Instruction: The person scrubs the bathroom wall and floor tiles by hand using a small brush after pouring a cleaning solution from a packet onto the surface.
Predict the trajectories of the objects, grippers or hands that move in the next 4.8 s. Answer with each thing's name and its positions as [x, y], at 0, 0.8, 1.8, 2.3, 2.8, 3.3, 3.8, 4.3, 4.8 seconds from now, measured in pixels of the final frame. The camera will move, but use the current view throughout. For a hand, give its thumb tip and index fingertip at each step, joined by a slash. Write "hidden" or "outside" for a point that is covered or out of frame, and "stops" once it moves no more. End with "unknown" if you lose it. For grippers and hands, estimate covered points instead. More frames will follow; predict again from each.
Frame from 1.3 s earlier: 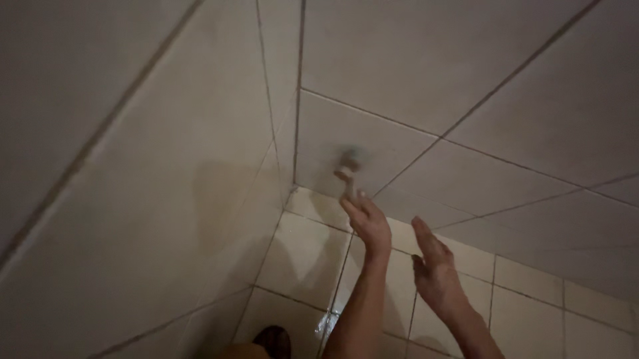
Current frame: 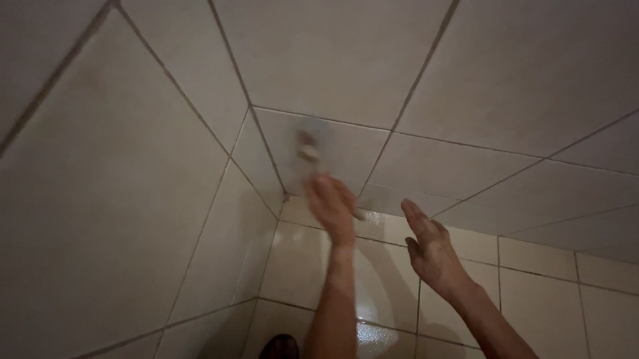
small scrub brush with blue bristles: [316, 168] [316, 156] [375, 179] [357, 179] [346, 194] [343, 205] [339, 190] [352, 197] [326, 177]
left hand: [329, 184]/[337, 182] [338, 179]/[338, 186] [380, 196]/[374, 194] [363, 193]/[354, 193] [352, 205]/[342, 202] [336, 200]/[347, 203] [336, 191]/[350, 199] [345, 195]/[355, 199] [324, 178]/[334, 184]

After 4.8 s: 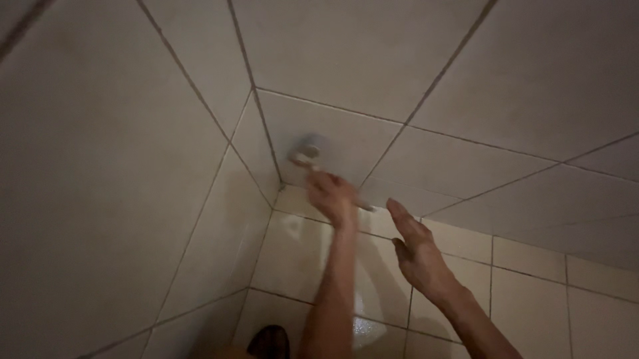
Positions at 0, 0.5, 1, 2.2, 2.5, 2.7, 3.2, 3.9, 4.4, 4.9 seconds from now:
small scrub brush with blue bristles: [318, 170] [277, 136] [260, 119] [336, 150] [280, 134] [336, 153] [331, 154] [364, 173] [339, 202] [350, 207]
left hand: [315, 171]/[326, 177] [288, 140]/[303, 148] [280, 132]/[284, 128] [339, 159]/[339, 160] [304, 145]/[311, 156] [352, 167]/[348, 172] [343, 168]/[339, 174] [363, 190]/[357, 188] [333, 196]/[347, 200] [339, 204]/[355, 209]

